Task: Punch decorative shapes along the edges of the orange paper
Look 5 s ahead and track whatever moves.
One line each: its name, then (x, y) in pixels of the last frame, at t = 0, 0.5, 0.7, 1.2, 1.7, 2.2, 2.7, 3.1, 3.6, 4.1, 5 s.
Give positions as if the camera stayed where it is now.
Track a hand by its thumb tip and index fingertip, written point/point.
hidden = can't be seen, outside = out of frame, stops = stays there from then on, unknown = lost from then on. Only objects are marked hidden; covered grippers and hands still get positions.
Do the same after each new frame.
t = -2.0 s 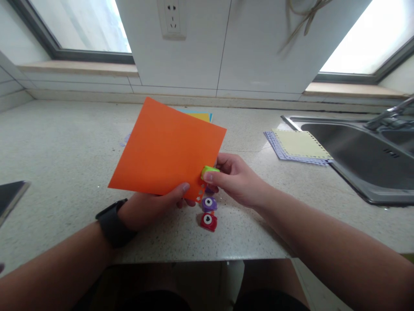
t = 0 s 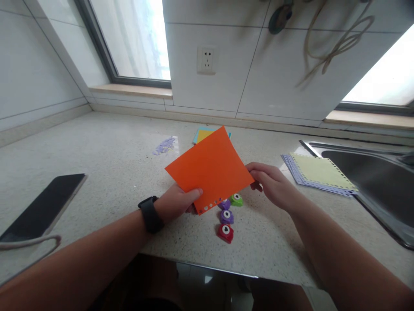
orange paper sheet: (210, 169) (212, 168) (213, 165) (215, 162) (215, 163) (215, 164) (207, 171) (207, 171) (207, 171) (193, 159) (190, 158)
left hand: (205, 192)/(200, 193) (207, 192)/(203, 194) (207, 189)/(200, 196) (206, 187)/(199, 197) (205, 187)/(199, 196) (206, 188)/(200, 195) (209, 195)/(212, 188) (212, 199)/(215, 190) (213, 202)/(213, 192) (205, 183)/(199, 193) (203, 181)/(196, 192)
right hand: (247, 173)/(240, 180) (243, 172)/(246, 181) (245, 171)/(247, 179) (247, 171)/(248, 177) (246, 171)/(247, 178) (246, 172)/(247, 178) (241, 175)/(240, 182) (240, 175)/(240, 181) (240, 173)/(239, 178) (239, 179)/(239, 182) (227, 198)/(224, 194)

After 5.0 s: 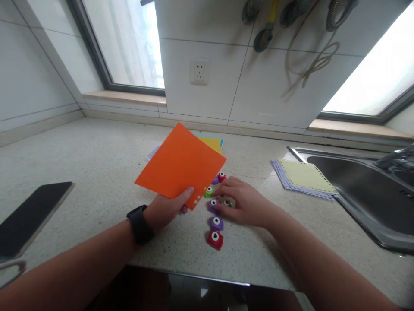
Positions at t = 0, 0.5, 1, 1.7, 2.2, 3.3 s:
orange paper sheet: (181, 165) (180, 165) (179, 168) (166, 184) (156, 191) (160, 191)
red craft punch: (222, 177) (223, 177) (243, 161) (260, 171) (260, 178) (246, 182)
left hand: (193, 188)/(187, 198) (193, 188)/(186, 200) (194, 189)/(183, 211) (192, 192)/(181, 216) (192, 195)/(181, 217) (192, 196)/(181, 216)
right hand: (217, 204)/(214, 200) (223, 181)/(222, 177) (240, 164)/(246, 161) (248, 187)/(259, 165) (244, 196)/(259, 173) (238, 199)/(239, 178)

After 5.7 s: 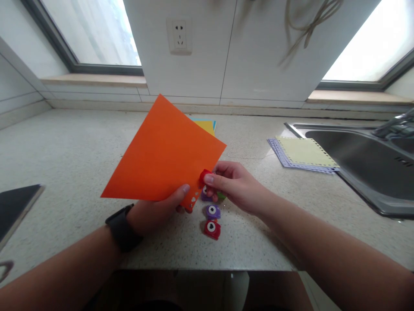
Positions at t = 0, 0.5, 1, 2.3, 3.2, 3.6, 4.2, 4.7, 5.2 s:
orange paper sheet: (166, 157) (166, 158) (166, 158) (191, 170) (197, 172) (198, 173) (196, 173) (196, 171) (187, 162)
red craft punch: (207, 177) (208, 179) (210, 182) (230, 156) hidden hidden hidden hidden (221, 177)
right hand: (201, 178)/(202, 181) (202, 181)/(203, 181) (201, 189)/(203, 181) (225, 158)/(222, 160) (226, 177)/(226, 179) unknown

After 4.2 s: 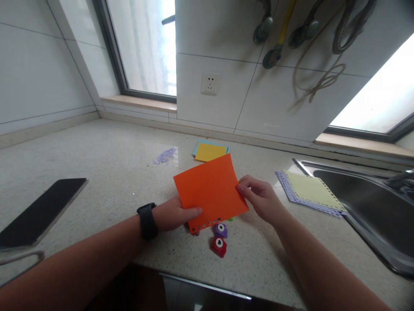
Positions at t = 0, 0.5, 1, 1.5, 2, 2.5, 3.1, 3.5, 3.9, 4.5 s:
orange paper sheet: (211, 192) (211, 190) (205, 182) (200, 176) (200, 176) (191, 169) (179, 163) (179, 163) (185, 168) (187, 180)
purple craft punch: hidden hidden hidden hidden hidden (221, 186) (221, 186) (221, 186) (220, 188) (231, 178)
left hand: (204, 211)/(210, 203) (204, 208)/(211, 197) (207, 201)/(202, 219) (206, 197)/(200, 221) (207, 197)/(199, 220) (201, 189)/(197, 216) (193, 181)/(194, 206) (192, 180)/(194, 204) (200, 186)/(196, 214) (207, 192)/(194, 220)
right hand: (238, 186)/(239, 195) (239, 182)/(239, 192) (244, 177)/(241, 184) (240, 181)/(239, 187) (239, 183)/(239, 188) (251, 178)/(249, 184) (228, 208)/(223, 204) (227, 199)/(223, 198) (217, 189)/(221, 188) (227, 183)/(227, 178)

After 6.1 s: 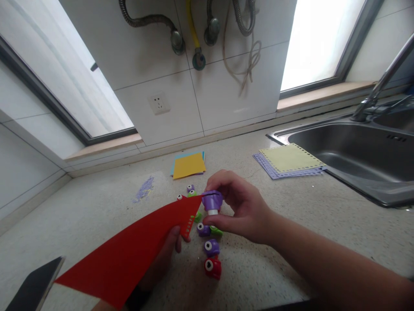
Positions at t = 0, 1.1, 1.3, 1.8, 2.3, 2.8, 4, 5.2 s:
orange paper sheet: (133, 249) (158, 213) (159, 208) (159, 205) stops
purple craft punch: (212, 202) (196, 205) (194, 207) (192, 210) stops
left hand: (180, 223)/(184, 244) (181, 230)/(181, 251) (182, 231)/(181, 254) (182, 230)/(180, 256) stops
right hand: (204, 224)/(210, 195) (192, 207)/(194, 210) (190, 209)/(194, 211) (188, 210)/(193, 212) (187, 211)/(195, 212) (186, 211)/(194, 212) (186, 209)/(197, 212) (185, 215)/(190, 211)

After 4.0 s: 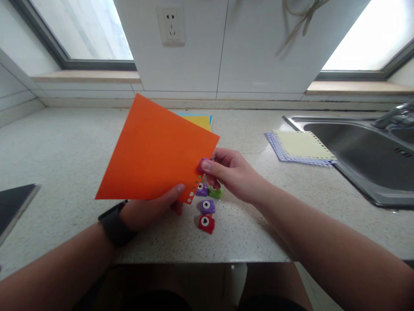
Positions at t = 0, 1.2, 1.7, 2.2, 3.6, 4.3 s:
orange paper sheet: (158, 152) (158, 152) (157, 152) (154, 149) (178, 163) (181, 162)
purple craft punch: (205, 166) (205, 167) (213, 157) (217, 169) hidden hidden
left hand: (184, 185)/(176, 210) (184, 187)/(175, 210) (182, 183)/(166, 208) (179, 175)/(165, 196) (185, 194)/(191, 184) (186, 193)/(179, 198)
right hand: (199, 162)/(205, 170) (198, 168)/(199, 167) (212, 150)/(212, 159) (207, 172)/(212, 173) (213, 155)/(216, 164) (215, 154)/(219, 163)

